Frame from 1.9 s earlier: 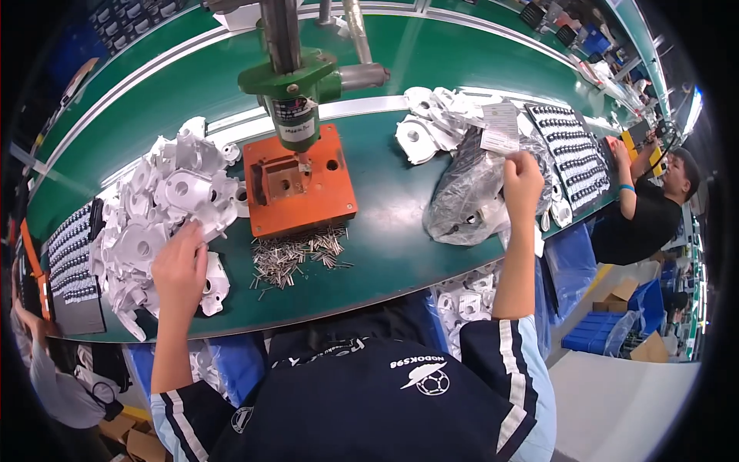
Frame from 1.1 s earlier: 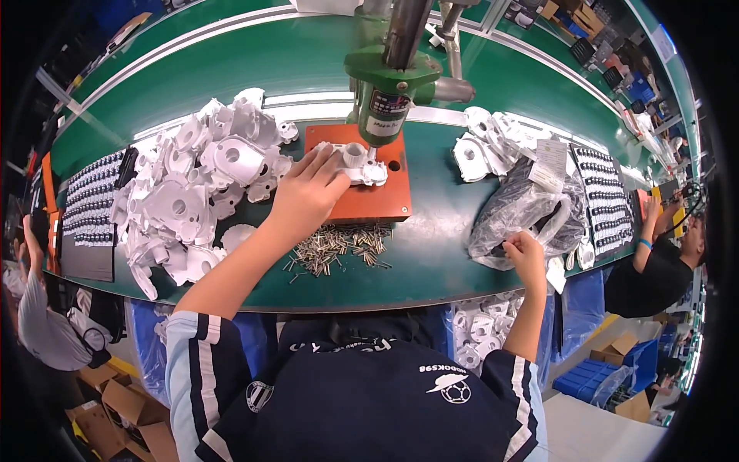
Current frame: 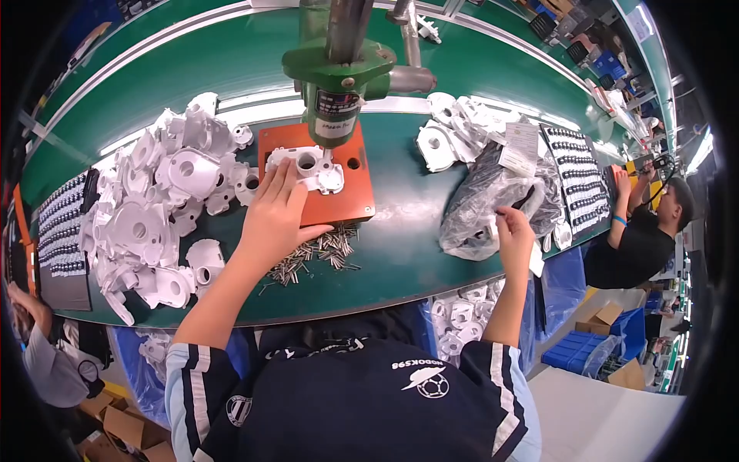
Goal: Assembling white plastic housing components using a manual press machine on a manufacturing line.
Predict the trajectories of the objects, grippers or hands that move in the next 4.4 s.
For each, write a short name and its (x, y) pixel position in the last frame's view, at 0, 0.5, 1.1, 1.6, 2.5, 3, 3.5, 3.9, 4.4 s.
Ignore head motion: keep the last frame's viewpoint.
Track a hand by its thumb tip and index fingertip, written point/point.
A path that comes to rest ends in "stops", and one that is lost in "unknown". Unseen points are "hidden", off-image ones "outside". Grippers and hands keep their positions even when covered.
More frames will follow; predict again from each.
white plastic housing: (305, 169) (295, 180) (295, 177) (291, 183) (290, 179) (278, 181) (279, 159) (307, 186) (262, 119)
metal press lever: (411, 38) (411, 38) (411, 38) (411, 38) (411, 38) (411, 32) (461, 127) (488, 25) (420, 32)
small black roller: (499, 213) (327, 173) (316, 170) (316, 170) (316, 170) (316, 170) (316, 170) (316, 170) hidden
small metal pin: hidden hidden (348, 261) (367, 240) (322, 163) (312, 161) hidden hidden hidden
left hand: (324, 227)/(302, 183) (323, 232)/(298, 195) (322, 230)/(299, 190) (320, 232)/(294, 195) (320, 229)/(294, 192) (322, 228)/(297, 188) (302, 219)/(275, 178) (311, 188)/(299, 149) (279, 116)/(273, 85)
right hand: (498, 216)/(498, 206) (333, 171)/(333, 162) (359, 266)/(354, 250) (372, 240)/(375, 235) (323, 164)/(320, 150) (443, 6)/(429, 15) (485, 258)/(497, 238) (594, 50)/(569, 30) (451, 174)/(453, 157)

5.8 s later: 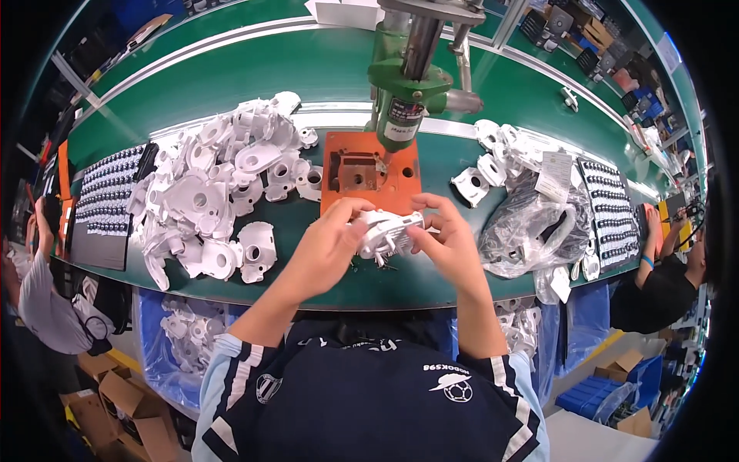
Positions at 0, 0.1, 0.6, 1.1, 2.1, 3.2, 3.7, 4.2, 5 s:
white plastic housing: (387, 232) (386, 232) (389, 235) (390, 217) (367, 167) (361, 169) stops
white plastic housing: hidden hidden hidden (283, 102) (283, 102) (342, 81) (263, 164) (249, 194) (249, 194)
small black roller: hidden hidden hidden hidden hidden hidden (517, 198) (461, 189) (382, 165)
left hand: (368, 224)/(368, 213) (386, 244)/(373, 217) (388, 254)/(373, 226) (379, 240)/(365, 214) (367, 186)/(373, 176) (328, 85)/(333, 81) (260, 204)/(271, 189) (296, 210)/(292, 192) (372, 213)/(358, 178)
right hand: (412, 229)/(412, 202) (408, 228)/(409, 204) (413, 226)/(409, 201) (417, 227)/(406, 209) (532, 225)/(532, 221) (528, 233)/(532, 226) (522, 207)/(524, 197) (465, 196)/(465, 185) (388, 172)/(387, 164)

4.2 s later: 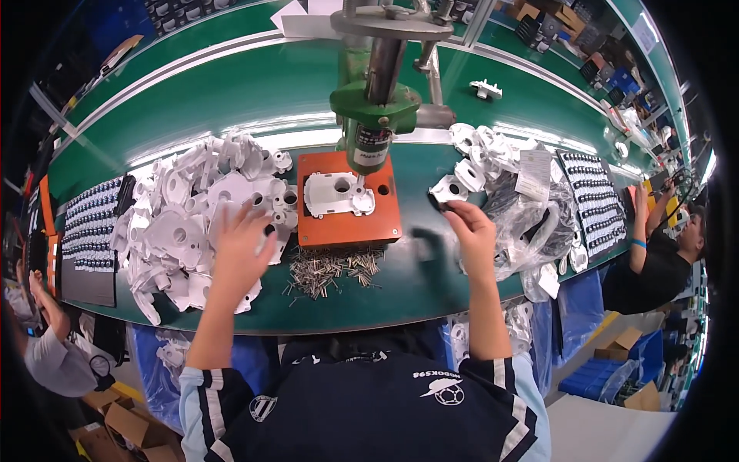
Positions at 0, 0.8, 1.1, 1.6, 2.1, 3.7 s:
small black roller: (441, 207) (358, 189) (358, 194) stops
small metal pin: hidden hidden hidden (376, 282) (386, 209) (361, 187)
left hand: (275, 243)/(270, 225) (352, 240)/(335, 206) (351, 242)/(336, 209) (351, 241)/(333, 209) (349, 246)/(330, 213) (362, 251)/(356, 214)
right hand: (446, 213)/(445, 202) (365, 196)/(363, 187) (361, 212)/(363, 199) (383, 291)/(380, 282) (389, 213)/(392, 212) outside

